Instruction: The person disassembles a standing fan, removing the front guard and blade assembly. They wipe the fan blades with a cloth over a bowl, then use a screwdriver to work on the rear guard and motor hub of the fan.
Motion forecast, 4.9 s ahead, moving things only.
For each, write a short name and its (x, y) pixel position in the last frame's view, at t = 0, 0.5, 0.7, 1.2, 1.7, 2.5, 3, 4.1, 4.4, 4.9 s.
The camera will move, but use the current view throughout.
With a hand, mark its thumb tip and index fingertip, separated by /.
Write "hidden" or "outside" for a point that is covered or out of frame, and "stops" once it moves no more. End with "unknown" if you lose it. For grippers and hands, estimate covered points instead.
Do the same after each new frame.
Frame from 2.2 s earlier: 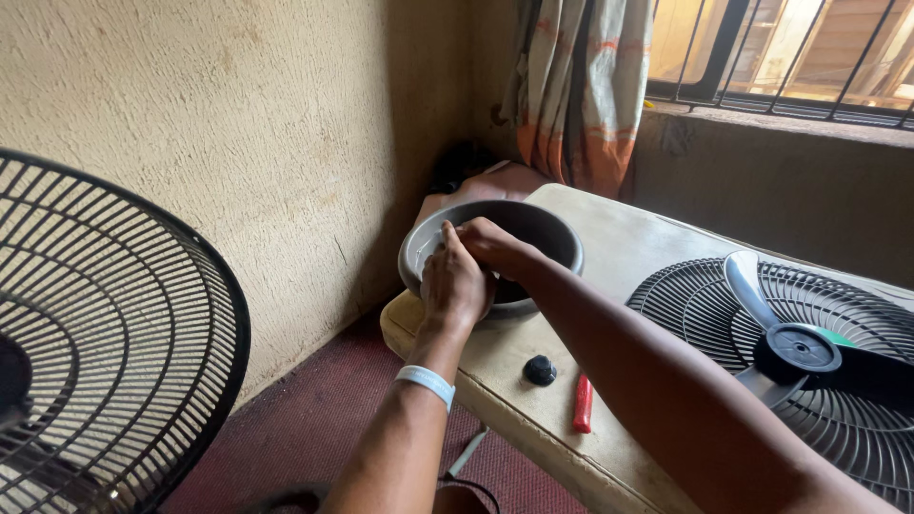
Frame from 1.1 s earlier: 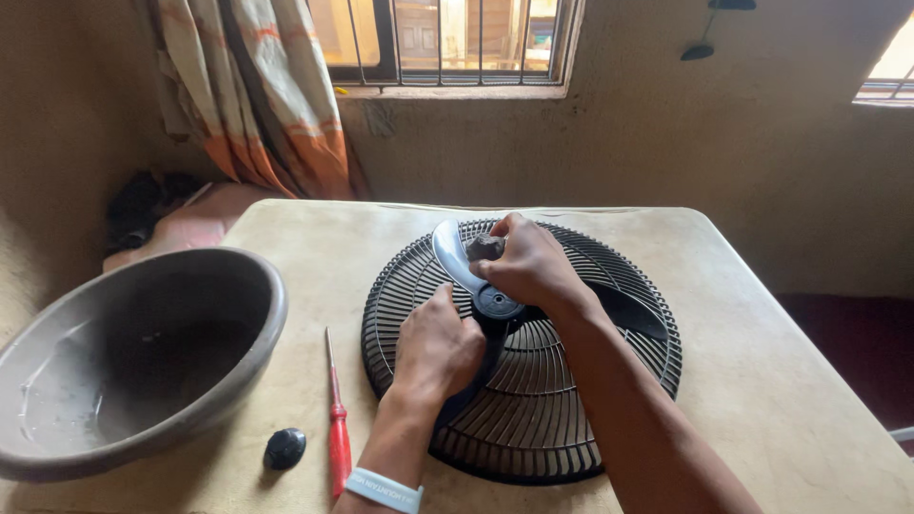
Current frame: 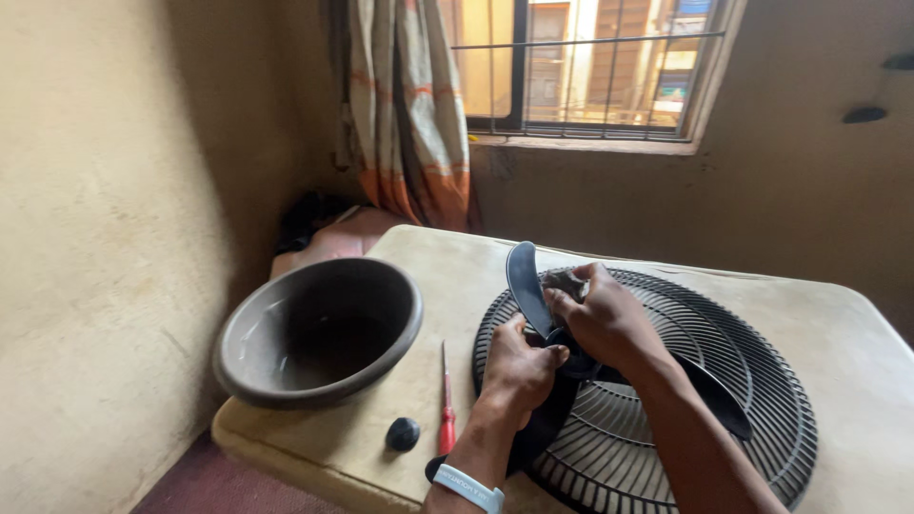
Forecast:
black three-blade fan propeller: (571, 354) (371, 338) (298, 355) (234, 403) (204, 412) (198, 393) (153, 394) (166, 354) (166, 339) (172, 348)
small grey cleaning cloth: (566, 284) (357, 240) (219, 270) (61, 181) (67, 232) (53, 271) (173, 338) (222, 261) (216, 283) (220, 289)
left hand: (568, 349)/(557, 332) (351, 344)/(352, 306) (276, 360)/(273, 312) (202, 405)/(162, 337) (176, 417)/(136, 358) (172, 402)/(129, 346) (81, 419)/(72, 354) (130, 378)/(98, 358) (135, 359)/(110, 338) (132, 378)/(86, 327)
right hand: (550, 291)/(580, 276) (366, 267)/(349, 217) (245, 294)/(211, 257) (107, 186)/(33, 119) (134, 255)/(43, 221) (110, 282)/(43, 248) (188, 338)/(159, 329) (255, 302)/(214, 280) (248, 323)/(219, 280) (269, 330)/(193, 292)

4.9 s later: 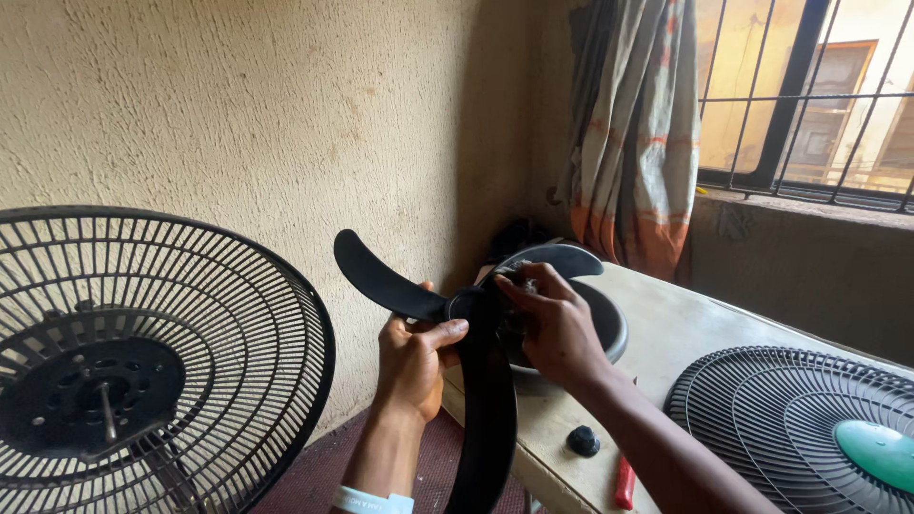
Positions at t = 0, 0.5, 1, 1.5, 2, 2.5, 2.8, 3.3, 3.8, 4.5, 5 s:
black three-blade fan propeller: (473, 314) (465, 321) (450, 322) (468, 310) (466, 313) (491, 326) (483, 317) (493, 333) (426, 291) (435, 279) (427, 285)
small grey cleaning cloth: (513, 283) (484, 282) (469, 281) (523, 269) (514, 272) (413, 269) (400, 234) (387, 193) (419, 270) (438, 274) (423, 288)
left hand: (459, 324)/(431, 286) (449, 337)/(425, 288) (433, 335)/(409, 295) (456, 320)/(426, 277) (455, 324)/(426, 279) (481, 325)/(471, 289) (477, 327)/(474, 292) (481, 343)/(466, 307) (435, 304)/(407, 246) (407, 258)/(416, 245) (392, 277)/(397, 260)
right hand: (535, 322)/(499, 280) (511, 314)/(473, 283) (495, 324)/(468, 286) (536, 307)/(514, 269) (534, 298)/(508, 268) (431, 272)/(397, 249) (406, 235)/(376, 216) (396, 188)/(372, 173) (443, 285)/(411, 260) (453, 307)/(429, 276) (441, 310)/(423, 285)

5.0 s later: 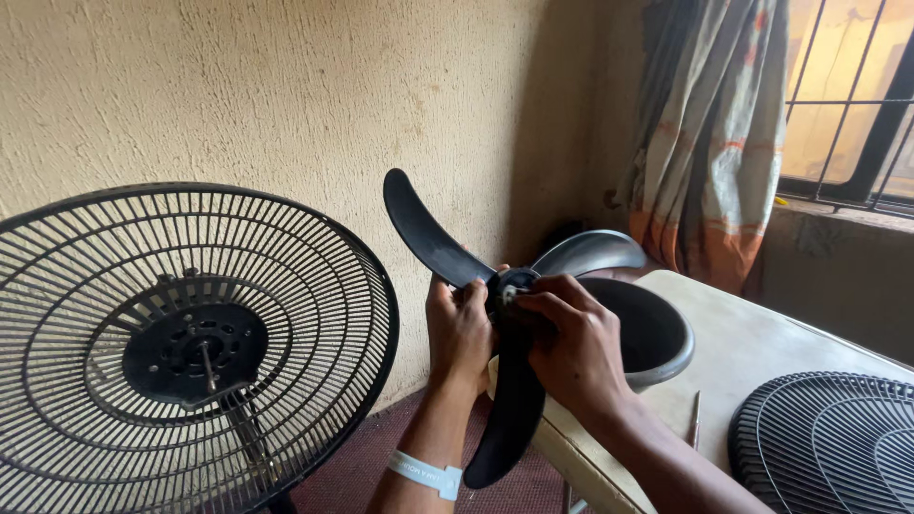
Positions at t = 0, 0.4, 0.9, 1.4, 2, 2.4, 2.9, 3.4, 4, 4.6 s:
black three-blade fan propeller: (513, 293) (515, 297) (515, 301) (521, 301) (523, 303) (529, 266) (533, 265) (520, 266) (501, 241) (501, 242)
small grey cleaning cloth: (516, 297) (527, 291) (555, 259) (606, 265) (642, 229) (565, 265) (540, 311) (523, 314) (546, 347) (552, 385)
left hand: (479, 282)/(483, 265) (478, 283)/(478, 263) (469, 296)/(465, 270) (475, 291)/(471, 264) (481, 296)/(471, 258) (501, 267)/(495, 244) (504, 262)/(499, 249) (488, 262)/(482, 246) (464, 240)/(459, 225) (469, 241)/(459, 229)
right hand: (533, 321)/(517, 294) (549, 323)/(529, 295) (571, 286)/(548, 258) (620, 292)/(598, 262) (641, 243)/(637, 213) (580, 282)/(569, 256) (553, 327)/(538, 305) (530, 336)/(513, 320) (556, 363)/(547, 345) (556, 396)/(550, 385)

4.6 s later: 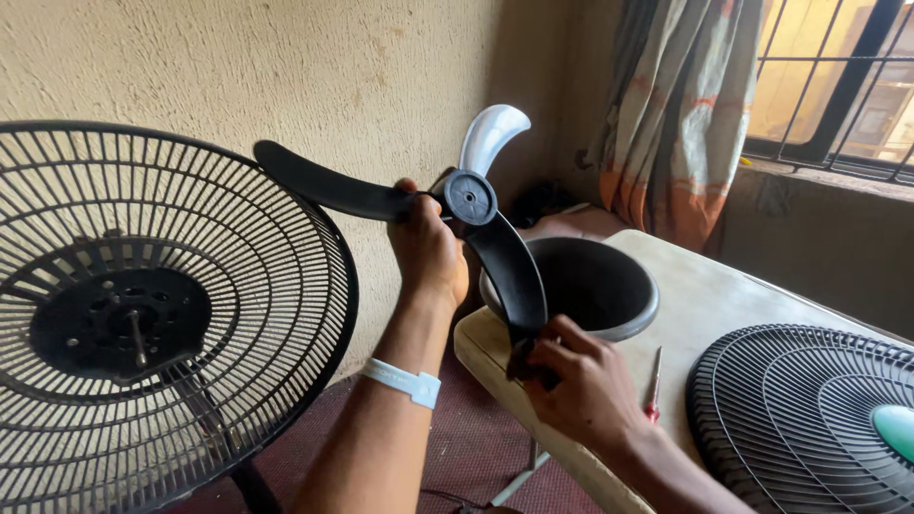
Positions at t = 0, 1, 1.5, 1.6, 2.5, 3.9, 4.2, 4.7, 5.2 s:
black three-blade fan propeller: (468, 198) (522, 258) (513, 268) (506, 277) (507, 284) (491, 260) (505, 250) (507, 253) (509, 264)
small grey cleaning cloth: (526, 363) (555, 227) (554, 210) (591, 181) (507, 211) (503, 258) (528, 235) (516, 248) (524, 277)
left hand: (431, 198)/(418, 184) (478, 256)/(469, 234) (465, 265)/(468, 242) (463, 272)/(463, 246) (441, 227)/(478, 228) (418, 203)/(465, 200) (416, 202)/(465, 201) (416, 206)/(466, 206) (414, 212)/(465, 213)
right hand: (530, 374)/(523, 363) (567, 247)/(555, 234) (570, 234)/(561, 208) (598, 200)/(587, 178) (521, 230)/(509, 205) (498, 303)/(474, 264) (534, 264)/(519, 234) (521, 282)/(496, 258) (525, 298)/(507, 270)

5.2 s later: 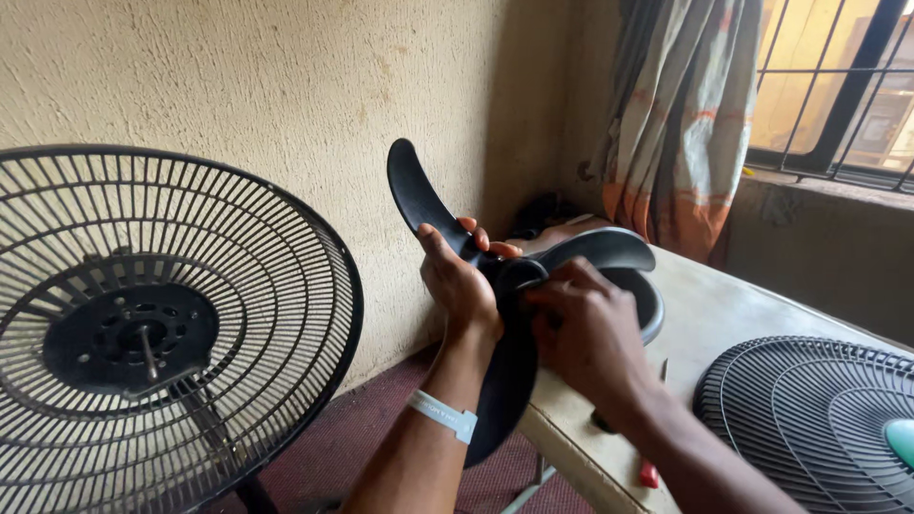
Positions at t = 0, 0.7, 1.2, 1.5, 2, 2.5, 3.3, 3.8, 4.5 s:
black three-blade fan propeller: (520, 283) (539, 241) (539, 235) (536, 233) (524, 229) (508, 213) (499, 236) (517, 263) (514, 270)
small grey cleaning cloth: (537, 297) (584, 301) (555, 308) (568, 213) (525, 270) (528, 294) (519, 318) (564, 222) (616, 163)
left hand: (418, 227)/(471, 228) (429, 212)/(482, 192) (535, 223)/(526, 209) (514, 226)/(526, 217) (477, 223)/(531, 232) (463, 210)/(531, 216) (454, 226)/(522, 234) (496, 263)/(544, 269) (492, 266)/(535, 287)
right hand: (538, 320)/(518, 290) (569, 318)/(583, 293) (559, 333)/(551, 308) (572, 242)/(569, 210) (537, 280)/(531, 248) (544, 313)/(528, 286) (527, 349)/(513, 325) (585, 224)/(572, 203) (637, 174)/(636, 149)

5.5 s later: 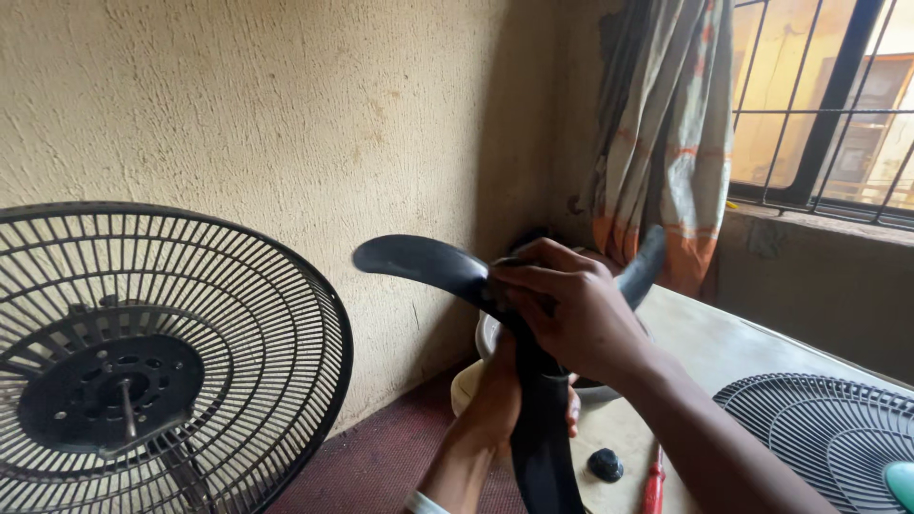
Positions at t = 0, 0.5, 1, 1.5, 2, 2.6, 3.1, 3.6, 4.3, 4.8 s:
black three-blade fan propeller: (531, 331) (508, 337) (504, 352) (535, 369) (469, 295) (488, 293) (454, 282) (479, 328) (486, 350) (512, 299)
small grey cleaning cloth: (507, 280) (478, 277) (428, 270) (392, 250) (475, 391) (517, 337) (551, 411) (526, 284) (582, 232) (532, 290)
left hand: (508, 310)/(577, 373) (483, 312)/(545, 366) (462, 310)/(539, 363) (509, 325)/(564, 374) (434, 304)/(491, 294) (453, 297)/(492, 291) (410, 280)/(478, 285) (444, 321)/(519, 346) (444, 332)/(512, 368) (478, 274)/(527, 286)
right hand: (517, 295)/(497, 273) (486, 309)/(453, 287) (460, 307)/(418, 288) (418, 271)/(382, 242) (502, 428)/(470, 400) (522, 356)/(509, 334) (568, 420)/(558, 401) (548, 286)/(534, 265) (601, 236)/(591, 210) (547, 299)/(540, 271)

